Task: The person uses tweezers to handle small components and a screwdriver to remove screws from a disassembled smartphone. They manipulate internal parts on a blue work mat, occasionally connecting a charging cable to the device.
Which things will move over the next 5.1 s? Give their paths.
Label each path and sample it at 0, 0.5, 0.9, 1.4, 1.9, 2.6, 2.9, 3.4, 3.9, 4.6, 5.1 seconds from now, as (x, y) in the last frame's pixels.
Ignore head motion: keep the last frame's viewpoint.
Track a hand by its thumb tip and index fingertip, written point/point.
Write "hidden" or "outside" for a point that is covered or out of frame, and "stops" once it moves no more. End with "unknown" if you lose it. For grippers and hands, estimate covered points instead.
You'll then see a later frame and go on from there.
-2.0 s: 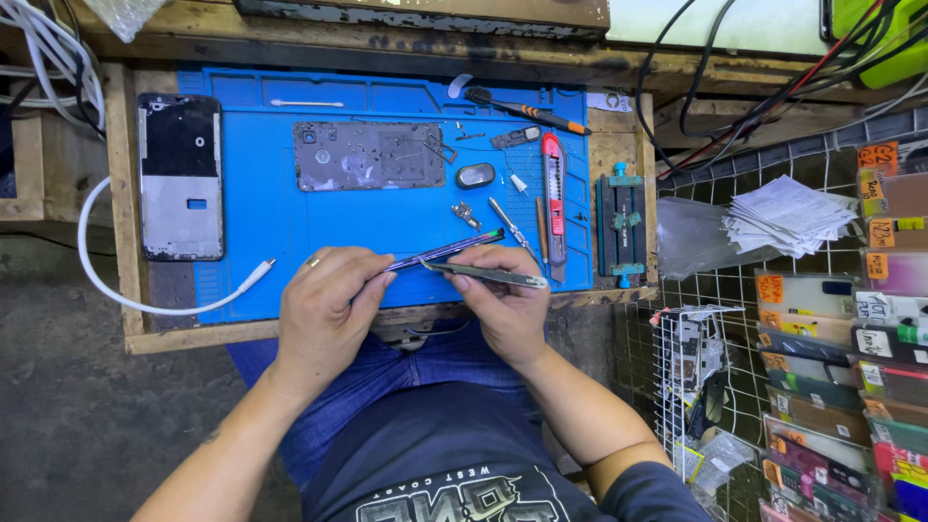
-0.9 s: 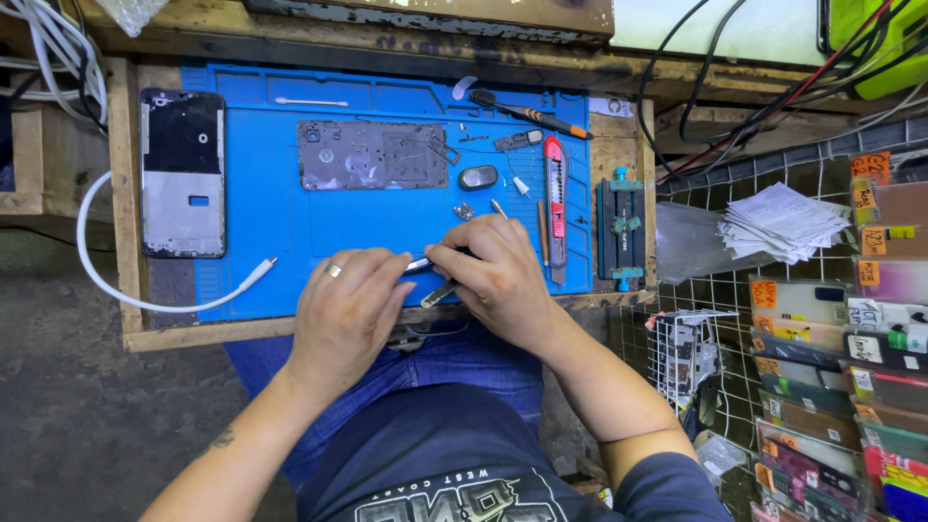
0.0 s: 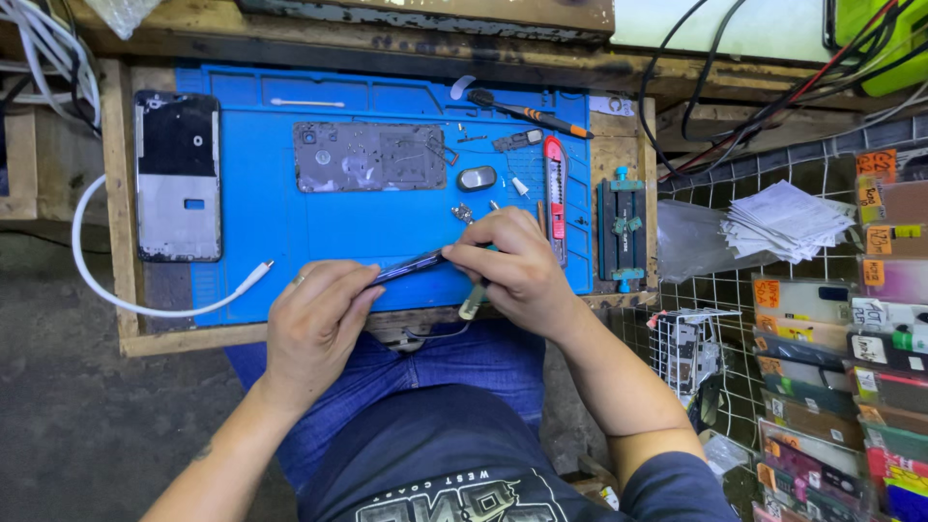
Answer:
black smartphone with open back: (403, 268) (420, 262) (439, 252) (432, 262) (411, 274) (395, 289) (414, 291) (477, 277) (472, 275) (471, 268) (478, 267)
metal tweezers: (476, 294) (513, 229) (517, 230) (511, 255) (494, 261) (480, 287) (503, 311) (538, 287) (563, 274) (566, 268) (524, 277)
left hand: (379, 290)/(374, 271) (372, 292)/(366, 273) (433, 278)/(431, 250) (419, 283)/(418, 249) (385, 286)/(382, 261) (373, 308)/(363, 284) (409, 310)/(398, 287) (473, 290)/(472, 273) (508, 280)/(508, 260) (503, 287)/(504, 258) (483, 279)/(477, 266)
right hand: (476, 271)/(450, 251) (519, 240)/(510, 212) (489, 250)/(480, 222) (479, 261)/(470, 238) (461, 276)/(451, 247) (439, 286)/(436, 266) (463, 294)/(460, 265) (497, 286)/(490, 258) (517, 278)/(517, 258) (527, 272)/(525, 256) (496, 275)/(491, 258)

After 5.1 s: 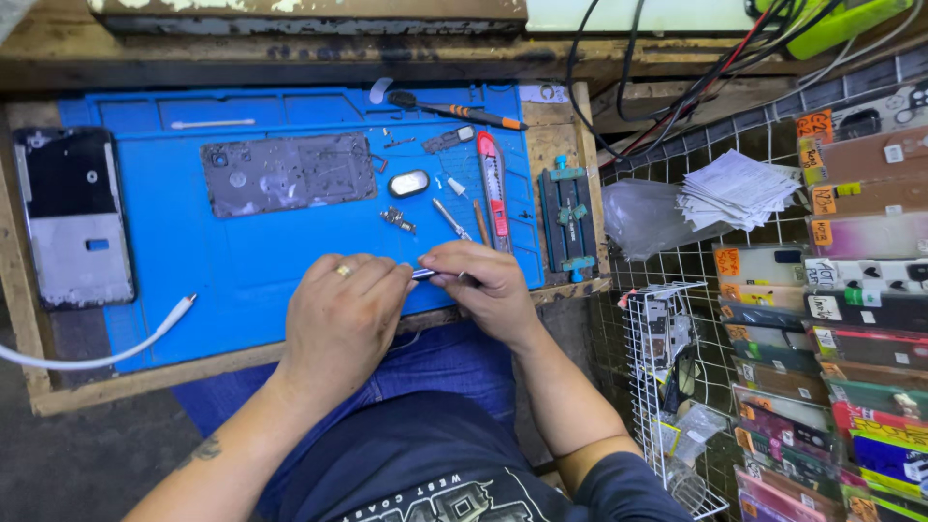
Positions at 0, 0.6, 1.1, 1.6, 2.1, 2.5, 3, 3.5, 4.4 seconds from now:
black smartphone with open back: (412, 276) (385, 276) (377, 280) (379, 278) (372, 280) (371, 280) (379, 263) (365, 280) (361, 289)
metal tweezers: (464, 278) (460, 273) (428, 301) (420, 312) (436, 303) (440, 305) (474, 253) (400, 307) (392, 322)
left hand: (415, 288)/(407, 276) (367, 295)/(362, 279) (366, 297)/(358, 278) (371, 296)/(367, 273) (369, 293)/(359, 276) (350, 298)/(337, 280) (342, 270)/(330, 252) (352, 296)/(337, 279) (352, 302)/(338, 289)
right hand: (436, 279)/(427, 264) (438, 279)/(424, 257) (418, 283)/(408, 262) (407, 283)/(392, 270) (412, 279)/(402, 265) (422, 273)/(411, 262) (453, 253)/(447, 224) (400, 293)/(383, 278) (396, 298)/(380, 284)

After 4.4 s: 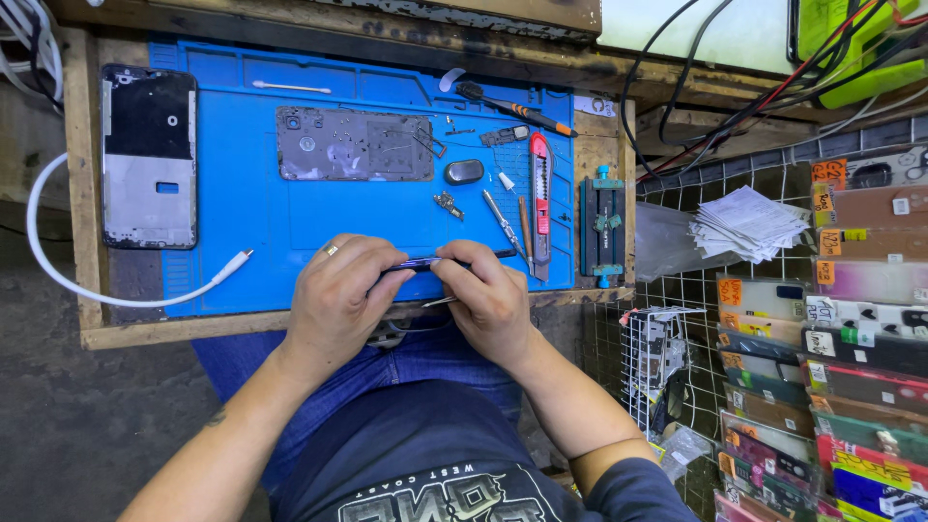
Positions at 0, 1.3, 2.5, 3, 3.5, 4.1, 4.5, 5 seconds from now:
metal tweezers: (441, 300) (442, 249) (424, 240) (423, 232) (421, 233) (423, 224) (496, 196) (516, 253)
left hand: (410, 275)/(400, 261) (408, 285)/(406, 270) (397, 285)/(410, 263) (403, 278)/(396, 258) (378, 277)/(369, 263) (383, 270)/(381, 262) (383, 282)/(378, 269) (368, 329)/(379, 314)
right hand: (445, 278)/(437, 262) (429, 269)/(428, 257) (435, 263)/(439, 267) (433, 261)/(439, 262) (429, 262)/(436, 263) (425, 254)/(439, 254) (475, 217)/(474, 207) (496, 279)/(491, 233)

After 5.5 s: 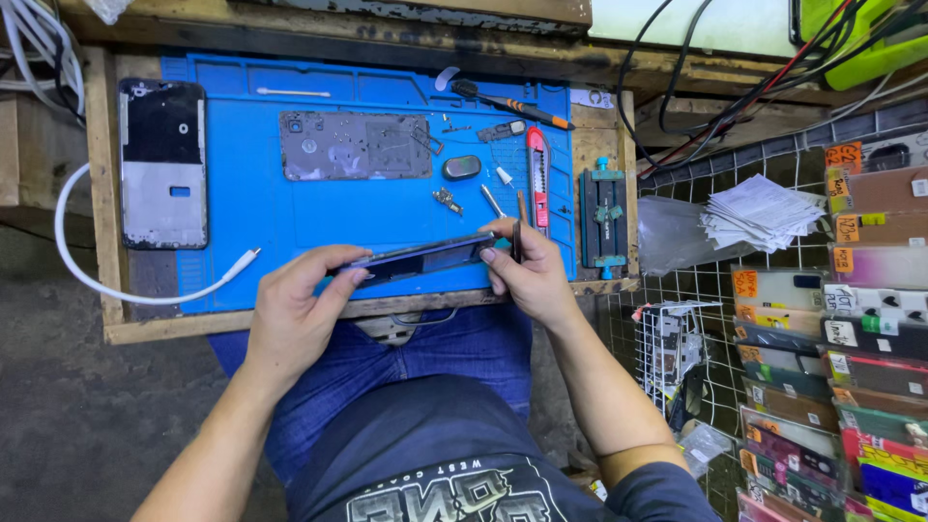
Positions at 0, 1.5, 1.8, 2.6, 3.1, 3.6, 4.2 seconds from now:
black smartphone with open back: (418, 258) (420, 258) (423, 256) (425, 251) (421, 248) (411, 248) (388, 260)
metal tweezers: (516, 244) (494, 264) (492, 263) (503, 246) (465, 268) (448, 269) (436, 268)
left hand: (361, 274)/(359, 252) (398, 289)/(394, 274) (411, 295)/(409, 266) (428, 277)/(419, 265) (427, 275)/(419, 265) (415, 274)/(409, 266) (376, 287)/(365, 264)
right hand: (486, 254)/(482, 234) (463, 264)/(453, 255) (460, 264)/(451, 252) (473, 261)/(459, 246) (450, 265)/(436, 248) (433, 270)/(417, 254) (412, 269)/(397, 257)

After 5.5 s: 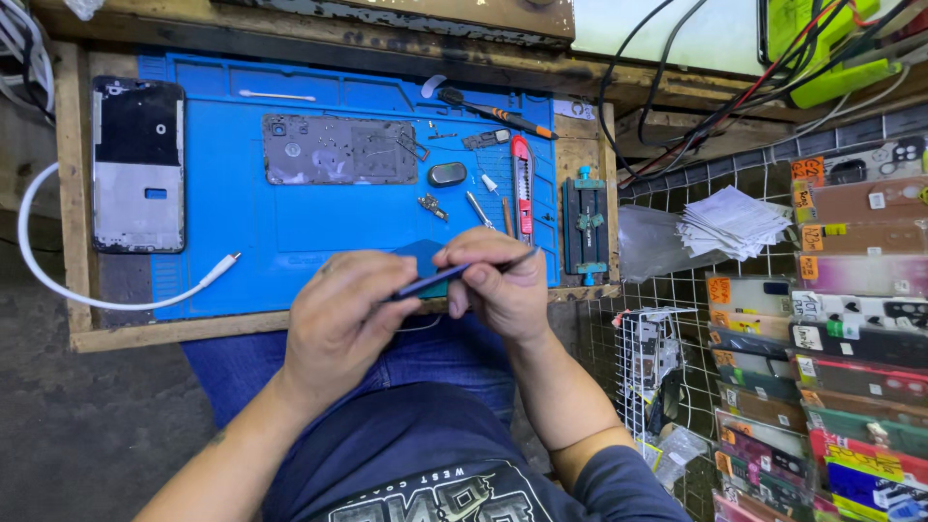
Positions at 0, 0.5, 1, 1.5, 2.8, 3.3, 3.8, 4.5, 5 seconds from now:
black smartphone with open back: (420, 281) (399, 248) (391, 264) (377, 230) (387, 233) (385, 235) (312, 230) (58, 232) (23, 220)
metal tweezers: (515, 261) (487, 208) (476, 208) (447, 239) (447, 241) (448, 242) (433, 257) (395, 280) (395, 280)
white charging cable: (67, 293) (67, 293) (67, 293) (67, 293) (67, 293) (67, 293) (67, 293) outside (189, 269)
left hand: (416, 304)/(408, 275) (365, 259)/(362, 231) (352, 278)/(380, 268) (400, 287)/(341, 211) (410, 291)/(350, 211) (406, 291)/(346, 213) (361, 280)/(258, 215) (198, 269)/(36, 232) (162, 240)/outside
right hand: (476, 272)/(460, 258) (468, 202)/(455, 194) (453, 206)/(441, 195) (414, 250)/(409, 242) (417, 256)/(420, 250) (417, 257)/(419, 251) (410, 254)/(406, 233) (237, 309)/(240, 297) (228, 256)/(224, 238)

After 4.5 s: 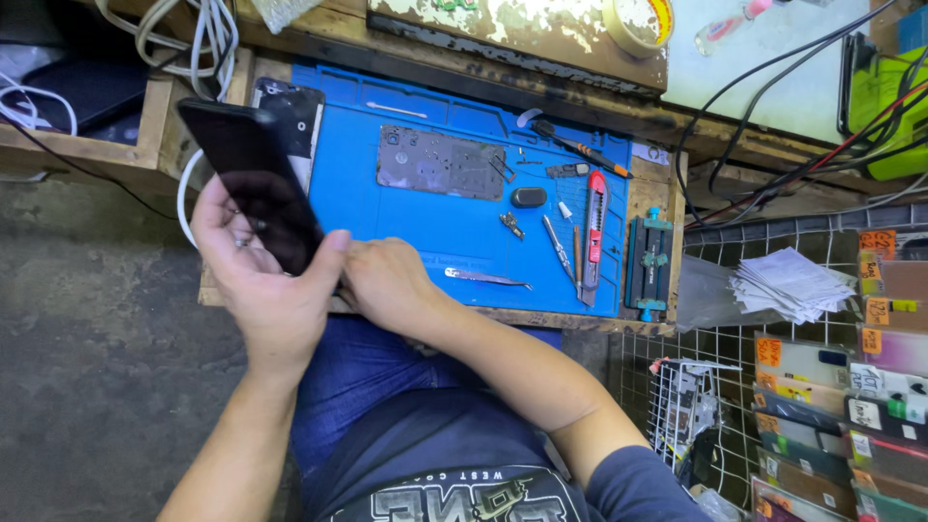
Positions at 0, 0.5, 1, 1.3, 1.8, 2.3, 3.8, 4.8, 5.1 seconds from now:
black smartphone with open back: (255, 186) (231, 172) (180, 131) (230, 158) (236, 164) (202, 154) (298, 164) (398, 190) (428, 207)
white charging cable: (183, 203) (336, 236) (319, 244) (321, 242) (330, 225) (335, 226) (324, 274) (340, 291) (335, 297)
left hand: (345, 236)/(238, 183) (321, 207)/(212, 172) (209, 169)/(206, 144) (226, 177)/(220, 150) (234, 184)/(220, 162) (256, 198)/(192, 173) (312, 207)/(281, 138) (380, 222)/(388, 166) (405, 230)/(411, 178)
right hand: (339, 282)/(345, 272) (358, 231)/(363, 215) (355, 233)/(351, 207) (355, 231)/(346, 212) (338, 237)/(340, 218) (343, 241)/(343, 219) (391, 268)/(394, 236) (503, 289)/(506, 272) (508, 288)/(513, 272)

